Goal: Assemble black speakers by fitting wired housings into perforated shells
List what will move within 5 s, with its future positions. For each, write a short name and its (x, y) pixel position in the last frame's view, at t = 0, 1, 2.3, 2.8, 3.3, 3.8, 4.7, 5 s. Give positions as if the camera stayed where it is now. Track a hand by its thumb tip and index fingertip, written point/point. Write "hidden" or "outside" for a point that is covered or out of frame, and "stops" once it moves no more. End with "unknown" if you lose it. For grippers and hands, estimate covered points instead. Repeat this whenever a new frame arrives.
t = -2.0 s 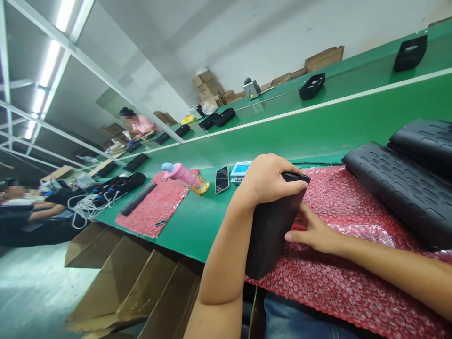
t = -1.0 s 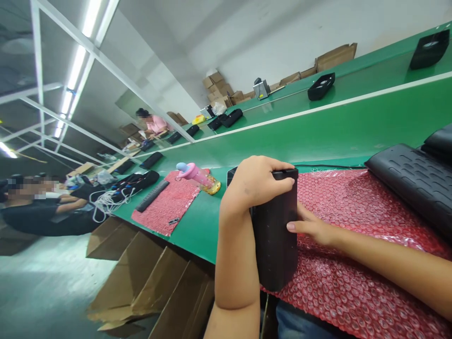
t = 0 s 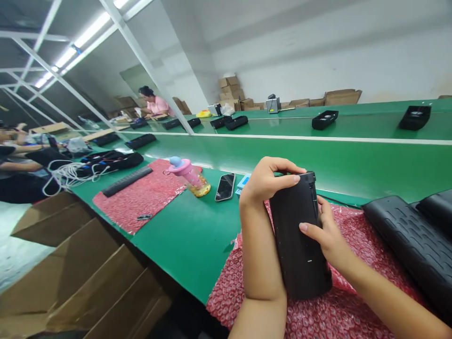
black plastic speaker housing: (300, 235) (302, 255) (299, 247) (299, 245) (298, 245) (299, 251) stops
left hand: (303, 179)/(308, 175) (315, 170)/(315, 185) (301, 158)/(294, 181) (297, 159)/(293, 179) (296, 159)/(294, 178) (295, 159)/(295, 177) (297, 162)/(294, 177) (296, 163)/(294, 177)
right hand: (301, 221)/(309, 199) (306, 233)/(316, 206) (298, 246)/(309, 200) (297, 256)/(308, 199) (300, 256)/(309, 199) (299, 253)/(310, 201) (298, 250)/(310, 204) (298, 249)/(311, 204)

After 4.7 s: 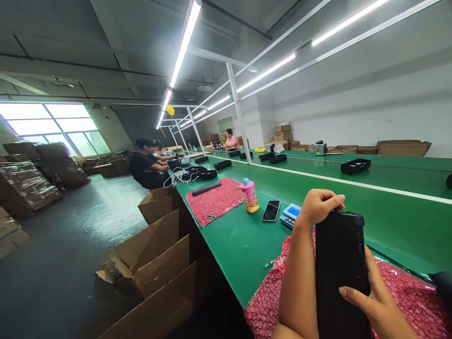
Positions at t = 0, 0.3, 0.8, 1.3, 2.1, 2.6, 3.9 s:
black plastic speaker housing: (342, 278) (342, 278) (342, 274) (342, 277) (345, 279) (350, 277) (428, 253)
left hand: (349, 196)/(344, 209) (348, 198)/(344, 209) (349, 200)/(346, 209) (355, 229)/(359, 215) (360, 228)/(361, 215) (368, 230)/(369, 219) (400, 198)/(381, 188)
right hand: (343, 278)/(357, 243) (343, 278)/(358, 244) (343, 277)/(357, 243) (343, 277)/(356, 242) (345, 274)/(358, 242) (350, 268)/(359, 245) outside

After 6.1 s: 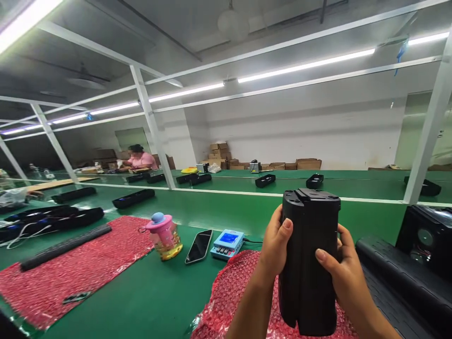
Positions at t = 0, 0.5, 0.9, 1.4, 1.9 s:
left hand: (291, 217)/(297, 202) (291, 218)/(299, 200) (282, 215)/(296, 205) (287, 219)/(297, 200) (286, 222)/(295, 201)
right hand: (317, 247)/(326, 224) (318, 249)/(329, 223) (312, 253)/(328, 223) (314, 253)/(329, 225) (313, 258)/(329, 230)

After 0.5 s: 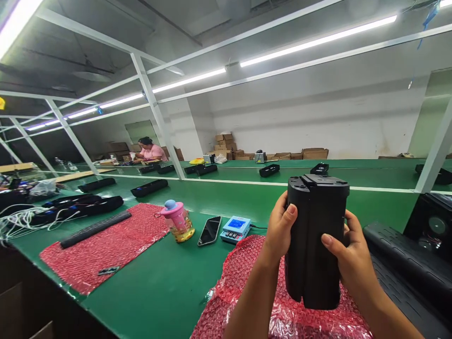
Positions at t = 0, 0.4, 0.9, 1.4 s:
left hand: (296, 204)/(303, 187) (286, 201)/(301, 191) (291, 205)/(301, 187) (290, 207)/(300, 187)
right hand: (322, 234)/(334, 210) (316, 237)/(333, 210) (318, 237)/(334, 211) (317, 242)/(333, 216)

